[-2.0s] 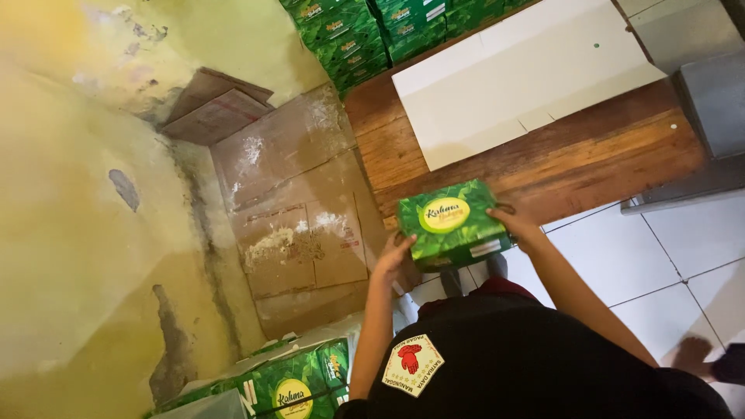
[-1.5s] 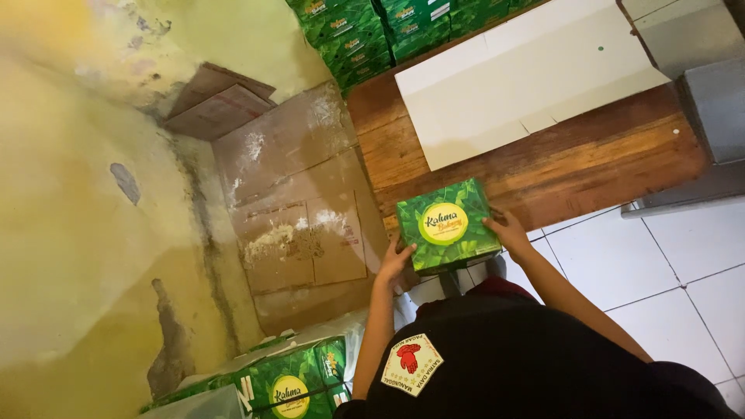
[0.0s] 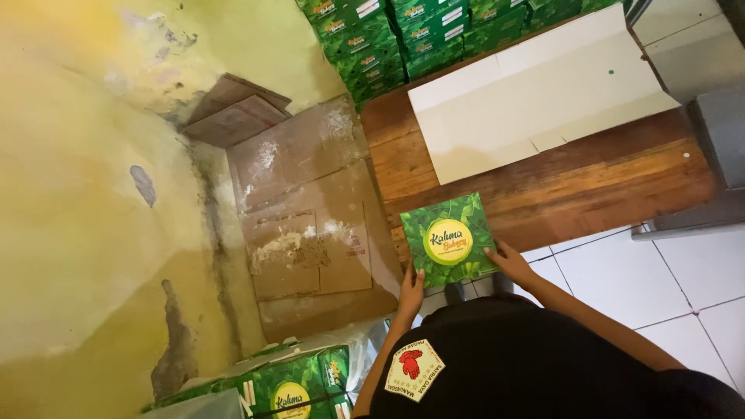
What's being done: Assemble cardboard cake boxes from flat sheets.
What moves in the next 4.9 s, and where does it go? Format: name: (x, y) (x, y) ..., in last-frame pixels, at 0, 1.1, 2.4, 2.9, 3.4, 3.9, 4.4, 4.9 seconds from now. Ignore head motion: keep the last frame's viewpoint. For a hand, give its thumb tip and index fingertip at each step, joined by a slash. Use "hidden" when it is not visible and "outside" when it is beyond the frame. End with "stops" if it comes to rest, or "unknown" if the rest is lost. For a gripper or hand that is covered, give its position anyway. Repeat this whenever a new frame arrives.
assembled green cake box: (448, 241) (471, 155) hidden hidden outside stops
green and white cake box blank: (538, 95) (538, 95) (538, 95) (538, 95) (538, 95) (543, 120) (553, 109) (565, 106)
flat white cardboard sheet: hidden hidden hidden hidden hidden (417, 145) (417, 145) (454, 162)
left hand: (424, 268)/(413, 260) (438, 193)/(420, 190) (453, 165)/(431, 167) (461, 186)/(435, 177) (457, 180)/(436, 174) (449, 185)/(439, 183) (451, 183)/(452, 170) (490, 196)/(486, 178)
right hand: (481, 248)/(489, 239) (520, 172)/(538, 169) unknown

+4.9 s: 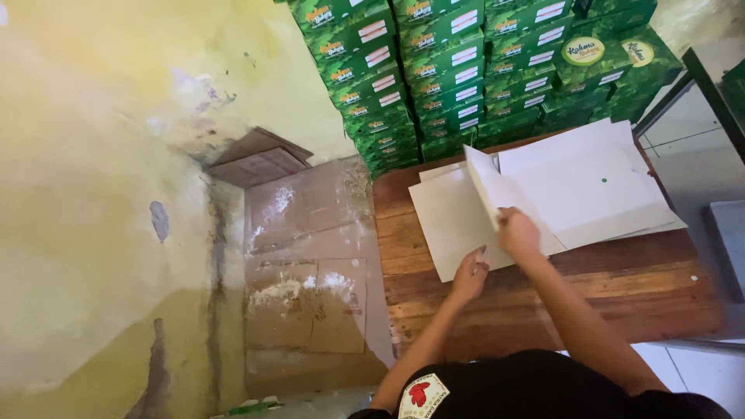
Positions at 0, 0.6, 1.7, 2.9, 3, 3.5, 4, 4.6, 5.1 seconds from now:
green and white cake box blank: (565, 192) (559, 198) (546, 193) (664, 114) (599, 110) (469, 243) (469, 228) (463, 230) (460, 228)
flat white cardboard sheet: (456, 227) (452, 233) (548, 192) stops
left hand: (487, 266)/(485, 247) (462, 251)/(458, 241) (469, 228)/(461, 222) (473, 267)/(464, 250) (467, 261)/(460, 250) (420, 286)/(424, 293) (432, 294)/(429, 302) (438, 300)/(439, 304) (433, 306)/(435, 304)
right hand: (502, 224)/(499, 214) (506, 230)/(501, 225) (474, 226)/(471, 224) (719, 179)/(703, 162) (647, 209)/(621, 198) (498, 330)/(488, 327) (447, 314)/(452, 316) (454, 315)/(448, 311) (453, 306)/(449, 300)

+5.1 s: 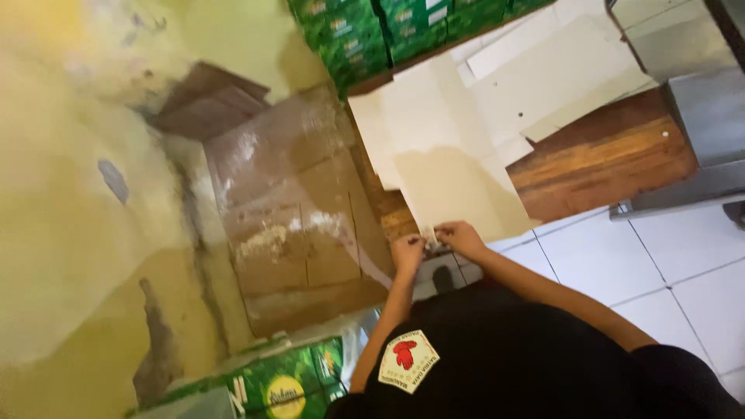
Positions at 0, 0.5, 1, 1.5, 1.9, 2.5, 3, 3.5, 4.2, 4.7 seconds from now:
green and white cake box blank: (436, 157) (434, 149) (433, 154) (445, 147) (452, 151) (451, 155) (432, 158) (418, 159) (434, 179) (422, 176)
left hand: (421, 241)/(422, 239) (427, 238)/(425, 243) (410, 247)/(408, 251) (518, 254)/(510, 233) (501, 226)/(498, 228) (516, 216)/(509, 225) (501, 225)/(498, 225) (488, 237)/(487, 234) (479, 280)/(482, 277) (481, 249)/(476, 252)
right hand: (440, 237)/(435, 233) (427, 241)/(423, 237) (451, 228)/(447, 215) (513, 222)/(513, 220) (525, 212)/(529, 214) (518, 216)/(526, 218) (504, 216)/(503, 215) (490, 224)/(493, 221) (482, 226)/(481, 219) (487, 227)/(486, 223)

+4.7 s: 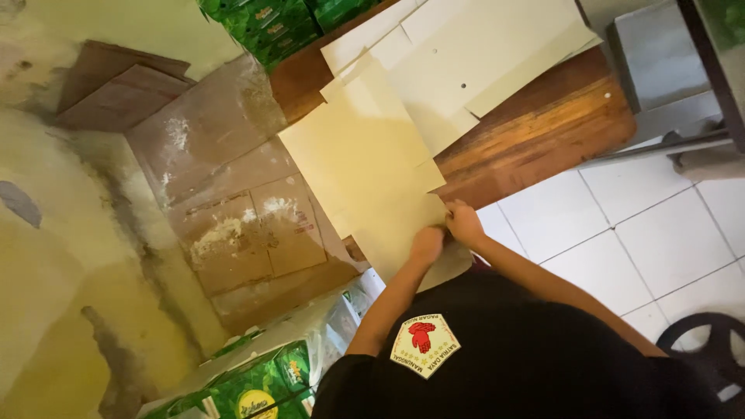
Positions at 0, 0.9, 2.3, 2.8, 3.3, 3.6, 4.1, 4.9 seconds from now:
green and white cake box blank: (375, 169) (367, 176) (353, 197) (359, 210) (364, 207) (365, 215) (362, 213) (373, 206)
left hand: (442, 238)/(438, 240) (412, 201)/(408, 184) (410, 212)/(406, 195) (423, 215)/(413, 194) (415, 208)/(415, 203) (416, 211)/(416, 204) (416, 210)/(415, 202) (422, 215)/(423, 209)
right hand: (445, 217)/(444, 212) (447, 208)/(448, 206) (419, 194)/(424, 199) (422, 199)/(426, 202) (419, 210)/(424, 206) (422, 205)/(426, 205) (417, 210)/(421, 205) (424, 204)/(427, 203)

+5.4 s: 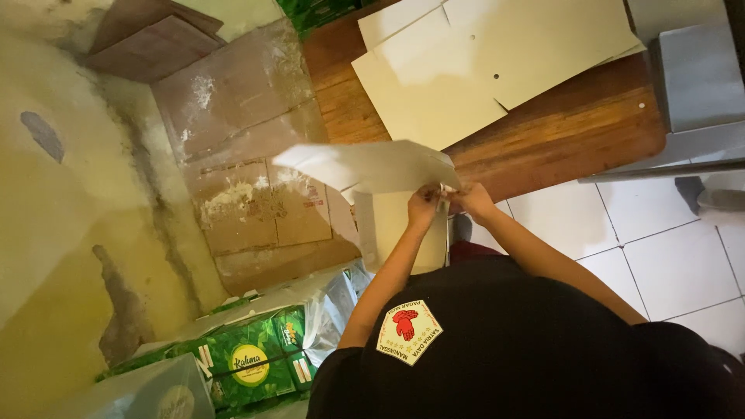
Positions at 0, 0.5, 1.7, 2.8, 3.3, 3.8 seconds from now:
left hand: (438, 191)/(438, 189) (434, 198)/(441, 193) (411, 176)/(394, 150) (419, 174)/(415, 173) (422, 175)/(421, 167) (435, 176)/(434, 164)
right hand: (443, 197)/(447, 191) (457, 187)/(458, 173) (449, 176)/(450, 171) (423, 168)/(434, 172) (432, 171)/(444, 171) (445, 179)/(452, 174)

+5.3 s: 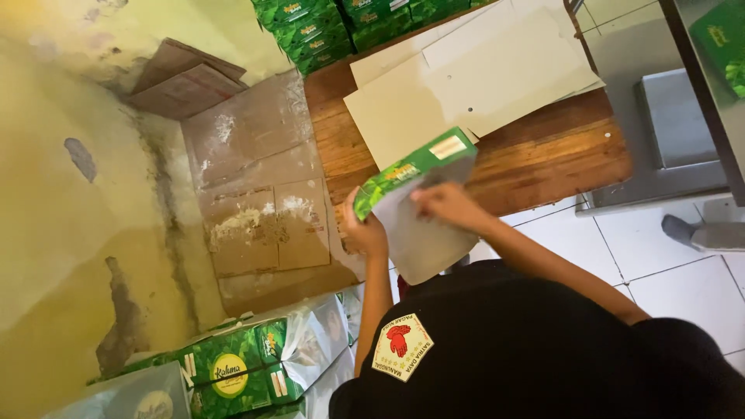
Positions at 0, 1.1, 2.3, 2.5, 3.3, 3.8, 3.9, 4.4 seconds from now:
green and white cake box blank: (421, 209) (429, 210) (434, 195) (431, 190) (422, 207) (418, 193) (422, 186) (426, 184)
left hand: (363, 201)/(359, 186) (370, 215)/(372, 213) (406, 204)/(406, 206) (407, 202)/(405, 204) (376, 207)/(364, 179) (381, 206)/(370, 176) (382, 202)/(365, 175) (368, 206)/(365, 186)
right hand: (424, 203)/(416, 207) (420, 202)/(420, 197) (412, 213)/(409, 191) (410, 212)/(408, 195) (388, 195)/(393, 184) (364, 197)/(372, 183) (381, 181)/(383, 188) (380, 175)/(395, 173)

